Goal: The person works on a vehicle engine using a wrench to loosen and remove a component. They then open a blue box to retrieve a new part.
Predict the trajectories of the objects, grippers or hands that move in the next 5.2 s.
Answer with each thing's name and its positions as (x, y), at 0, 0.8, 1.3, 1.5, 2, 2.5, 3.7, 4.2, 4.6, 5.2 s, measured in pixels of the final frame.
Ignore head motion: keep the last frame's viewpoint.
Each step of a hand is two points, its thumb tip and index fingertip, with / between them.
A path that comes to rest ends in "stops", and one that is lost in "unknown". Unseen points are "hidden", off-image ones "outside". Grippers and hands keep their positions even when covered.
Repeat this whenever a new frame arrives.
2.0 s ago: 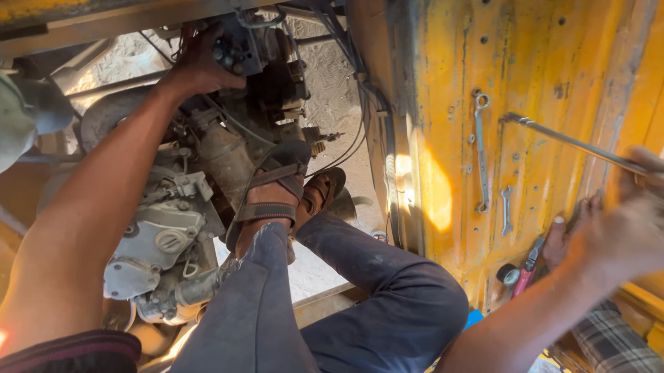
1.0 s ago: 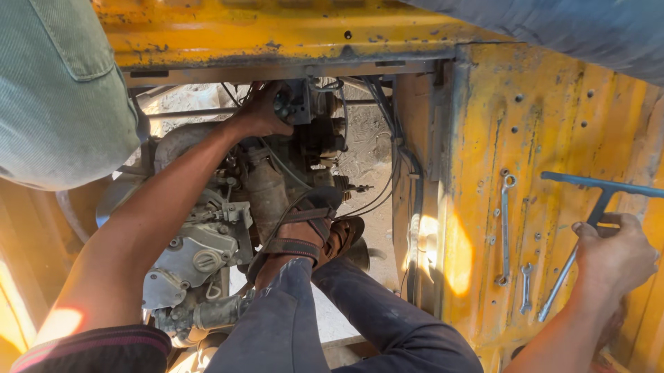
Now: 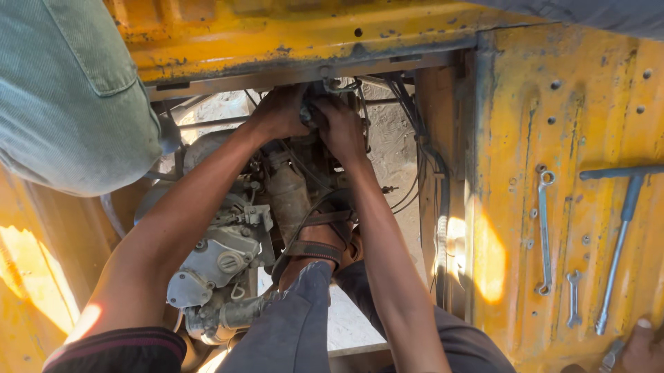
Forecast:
grey metal engine component: (314, 106) (301, 105) stops
left hand: (308, 131)/(311, 77) (293, 128)/(291, 86) (301, 127)/(302, 83) (288, 117)/(298, 78) (301, 120)/(304, 76) (298, 127)/(291, 78) (289, 108)/(288, 81) (289, 113)/(295, 80) (294, 116)/(299, 78) (285, 108)/(294, 82)
right hand: (324, 118)/(314, 97) (314, 111)/(305, 93) (313, 114)/(307, 95) (310, 106)/(306, 94) (310, 106)/(308, 96) (302, 105)/(308, 89) (309, 97)/(305, 88) (313, 100)/(308, 90) (314, 98)/(307, 92) (299, 92)/(304, 89)

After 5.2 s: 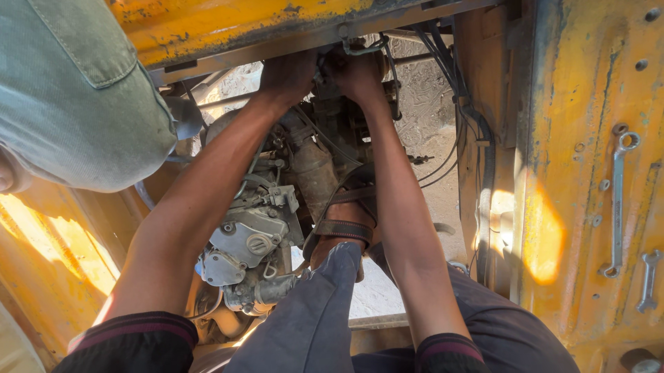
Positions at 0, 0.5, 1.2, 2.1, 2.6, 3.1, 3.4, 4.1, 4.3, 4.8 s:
left hand: (307, 76)/(314, 45) (305, 72)/(316, 42) (309, 69)/(311, 42) (319, 85)/(314, 42) (322, 84)/(322, 40) (320, 85)/(316, 38) (319, 81)/(318, 36) (326, 88)/(320, 34) (328, 88)/(324, 33) (337, 92)/(333, 33)
right hand: (320, 56)/(326, 52) (316, 56)/(325, 53) (321, 59)/(326, 49) (329, 58)/(330, 51) (332, 56)/(330, 51) (337, 63)/(337, 56) (331, 65)/(328, 62) (328, 59)/(330, 57) (328, 59)/(328, 55) (339, 68)/(334, 65)

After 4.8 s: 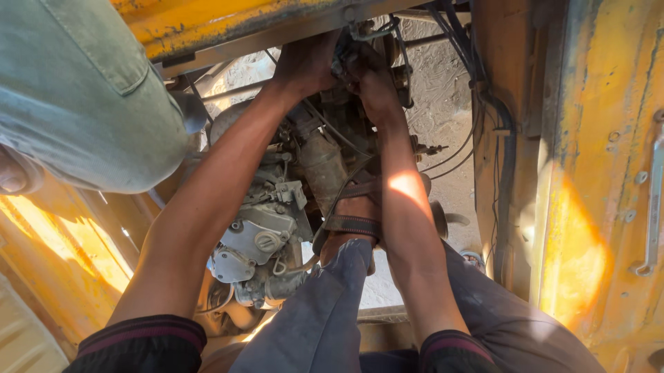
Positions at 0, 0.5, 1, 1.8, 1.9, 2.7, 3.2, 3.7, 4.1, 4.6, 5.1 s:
grey metal engine component: (341, 57) (325, 62) (322, 63) (324, 54) (324, 53) (328, 52) (326, 55) (334, 51) (332, 50) (331, 53) (329, 55)
left hand: (345, 80)/(340, 16) (326, 72)/(320, 23) (311, 79)/(311, 37) (314, 67)/(313, 26) (317, 67)/(314, 25) (314, 66)/(315, 23) (310, 64)/(316, 23) (307, 52)/(319, 29) (307, 46)/(322, 16) (307, 50)/(325, 19) (314, 42)/(324, 24)
right hand: (346, 54)/(341, 50) (332, 55)/(327, 42) (328, 62)/(325, 48) (332, 45)/(329, 42) (333, 42)/(330, 38) (340, 39)/(339, 29) (322, 44)/(323, 34) (331, 48)/(325, 42) (328, 61)/(323, 47) (323, 51)/(320, 50) (330, 56)/(325, 45)

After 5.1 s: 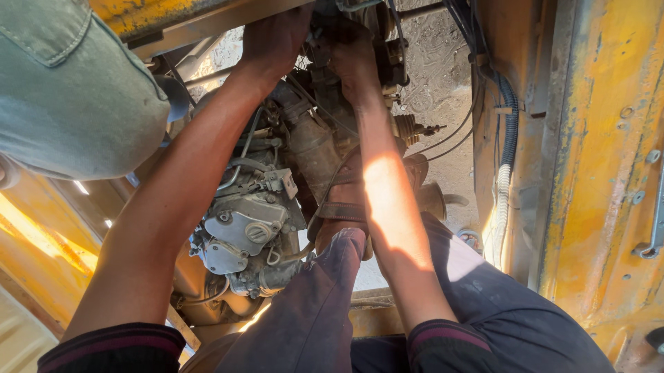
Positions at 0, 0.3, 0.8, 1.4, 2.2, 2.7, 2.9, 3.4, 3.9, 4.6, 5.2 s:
left hand: (301, 15)/outside (302, 14)/outside (295, 25)/outside (299, 46)/outside (299, 41)/(305, 1) (308, 44)/(307, 5) (313, 45)/(307, 6) (318, 50)/(306, 6) (304, 44)/(310, 1) (307, 44)/outside (324, 54)/(325, 0)
right hand: (318, 30)/(312, 18) (318, 19)/(316, 25) (312, 18)/(313, 23) (314, 21)/(310, 19) (316, 26)/(317, 22) (319, 18)/(315, 15) (318, 22)/(317, 23) (320, 10)/(321, 8) (321, 19)/(321, 12) (323, 26)/(320, 18) (336, 13)/(330, 18)

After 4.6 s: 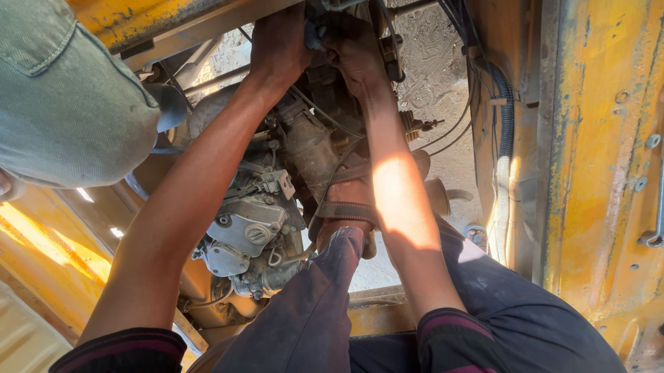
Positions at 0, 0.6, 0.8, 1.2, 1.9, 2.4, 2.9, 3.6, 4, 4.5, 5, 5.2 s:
left hand: (302, 45)/(304, 0) (319, 55)/(317, 1) (318, 58)/(315, 1) (313, 57)/(305, 5) (309, 56)/outside (311, 53)/outside (317, 60)/outside (304, 65)/(302, 1) (307, 64)/(304, 8) (315, 64)/(310, 14) (314, 62)/(308, 4) (317, 61)/(312, 8)
right hand: (315, 27)/(312, 19) (327, 13)/(322, 19) (320, 14)/(316, 19) (324, 21)/(322, 10) (324, 18)/(322, 11) (319, 24)/(317, 8) (319, 26)/(321, 1) (314, 30)/(309, 18) (313, 32)/(315, 0) (318, 27)/(319, 14) (316, 37)/(314, 26) (326, 36)/(325, 17)

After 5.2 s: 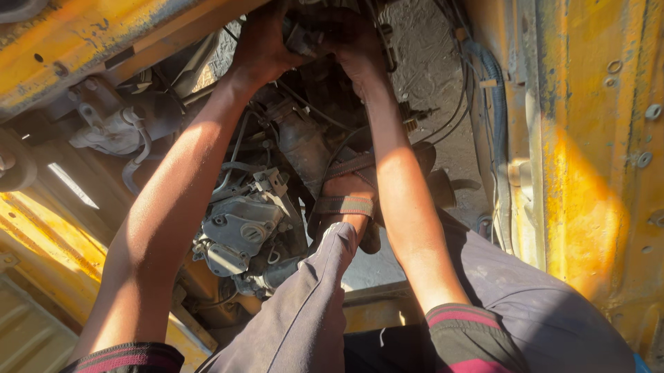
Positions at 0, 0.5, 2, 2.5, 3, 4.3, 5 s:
grey metal engine component: (302, 37) (298, 36) (289, 36) (288, 32) (285, 29) (291, 32) (288, 34)
left hand: (309, 58)/(298, 5) (304, 58)/(295, 7) (291, 63)/(276, 3) (294, 61)/outside (291, 57)/outside (299, 55)/outside (297, 58)/(289, 4)
right hand: (313, 32)/(311, 13) (306, 27)/(307, 14) (287, 10)/(284, 6) (298, 10)/(294, 13) (299, 9)/(295, 17) (295, 27)/(297, 22) (295, 15)/(296, 21)

